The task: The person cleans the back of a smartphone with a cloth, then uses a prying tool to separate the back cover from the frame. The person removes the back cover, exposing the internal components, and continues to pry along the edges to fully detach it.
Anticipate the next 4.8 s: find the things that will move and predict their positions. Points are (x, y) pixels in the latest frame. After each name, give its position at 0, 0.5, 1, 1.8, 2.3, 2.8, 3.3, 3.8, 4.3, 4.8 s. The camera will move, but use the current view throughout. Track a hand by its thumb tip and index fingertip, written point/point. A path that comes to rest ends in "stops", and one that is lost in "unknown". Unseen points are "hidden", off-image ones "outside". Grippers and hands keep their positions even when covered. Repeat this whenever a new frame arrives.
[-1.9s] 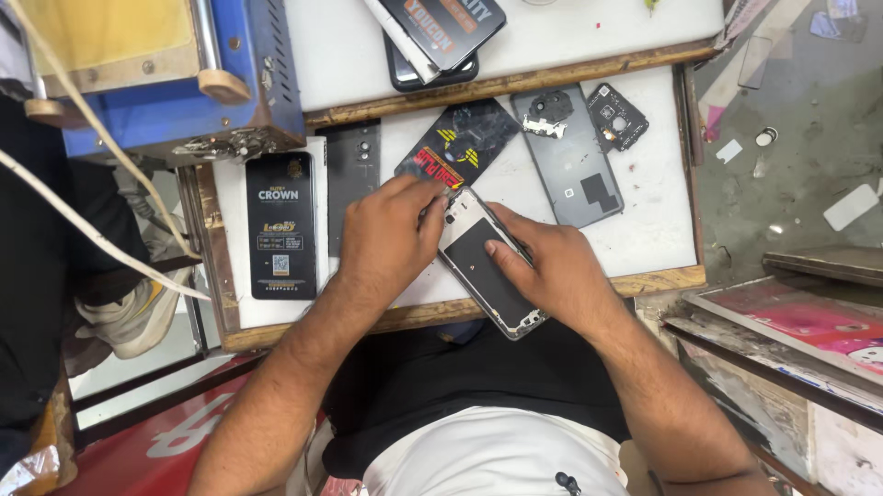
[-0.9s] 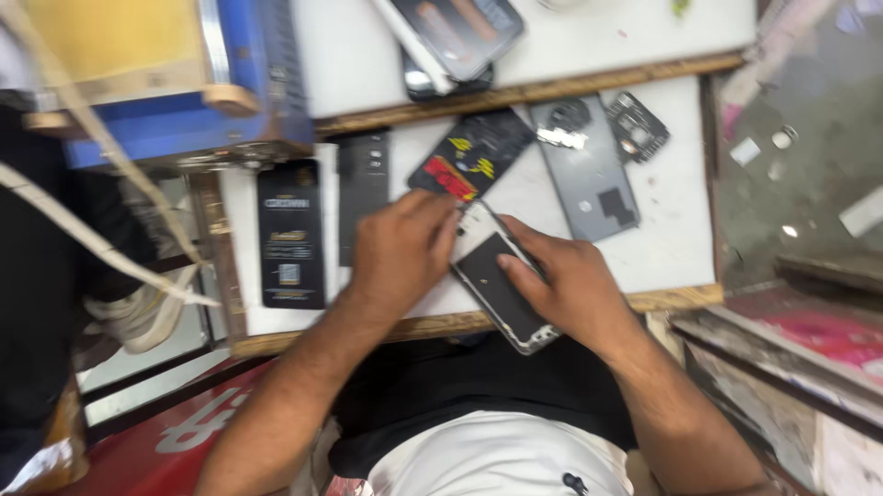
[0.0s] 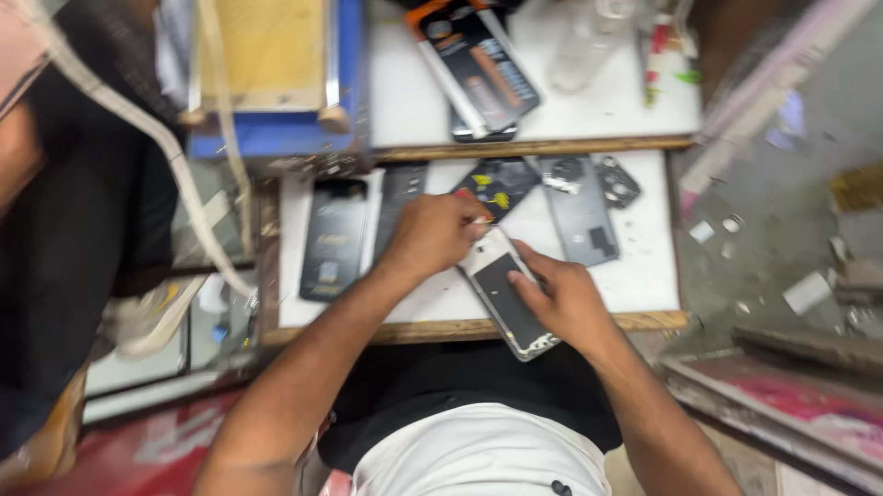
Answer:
opened smartphone frame with black and silver interior: (508, 295) (508, 295) (509, 294) (510, 293) (509, 292) (509, 294) (508, 296) (509, 295) (507, 300) (525, 301)
left hand: (482, 231)/(484, 218) (478, 227)/(478, 220) (475, 236)/(476, 226) (468, 243)/(469, 230) (468, 242)/(470, 230) (466, 241)/(471, 231) (471, 240)/(471, 234) (464, 248)/(465, 236) (467, 251)/(469, 234) (480, 250)/(479, 240)
right hand: (515, 281)/(517, 246) (510, 279)/(509, 243) (511, 280)/(510, 246) (513, 280)/(511, 246) (513, 279)/(512, 248) (513, 281)/(512, 250) (512, 282)/(511, 250) (510, 282)/(510, 247) (508, 287)/(507, 254) (530, 290)/(535, 249)

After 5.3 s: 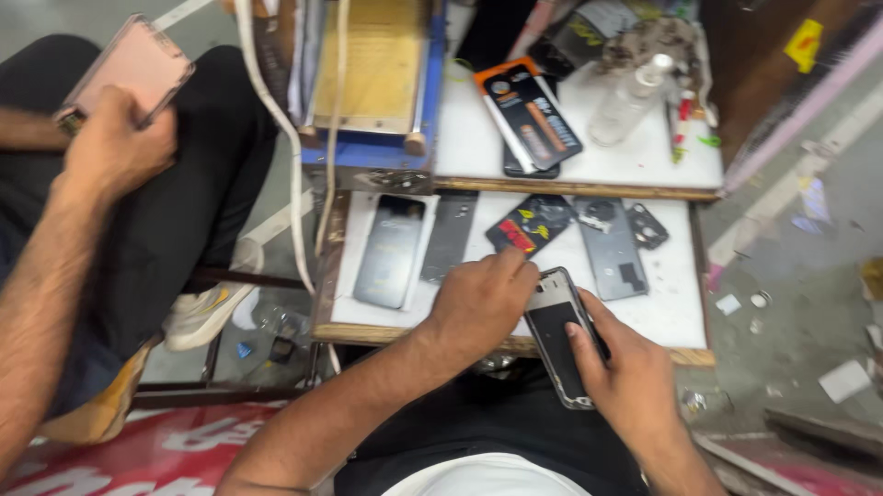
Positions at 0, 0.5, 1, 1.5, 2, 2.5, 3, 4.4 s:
opened smartphone frame with black and silver interior: (566, 339) (584, 351) (579, 303) (574, 303) (568, 307) (562, 310) (546, 309) (547, 313)
small thin prying tool: hidden hidden (570, 272) (584, 263) stops
left hand: (521, 285)/(522, 283) (514, 322)/(529, 301) (567, 282)/(573, 252) (585, 272)/(583, 250) (589, 274)/(587, 256) (584, 274)/(581, 260) (584, 274)/(581, 260) (585, 277)/(583, 267)
right hand: (572, 328)/(582, 289) (609, 340)/(619, 312) (582, 328)/(578, 300) (568, 333)/(587, 289) (560, 339)/(584, 298) (559, 341)/(581, 298) (558, 340)/(577, 302) (560, 346)/(578, 306)

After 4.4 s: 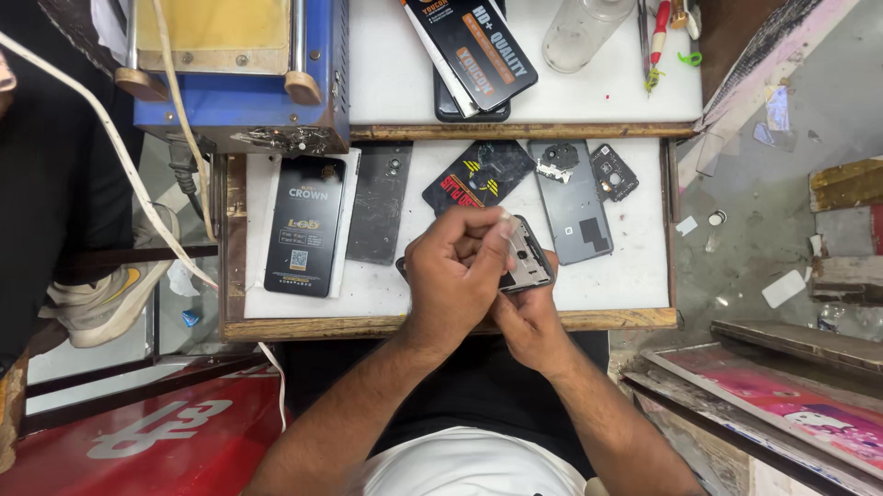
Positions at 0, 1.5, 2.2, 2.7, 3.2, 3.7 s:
small thin prying tool: (505, 216) (512, 213) (534, 257) (540, 263) hidden hidden
left hand: (506, 227)/(504, 216) (514, 228)/(511, 221) (524, 248)/(522, 239) (533, 263)/(536, 251) (523, 241)/(521, 232) (519, 240)/(517, 234)

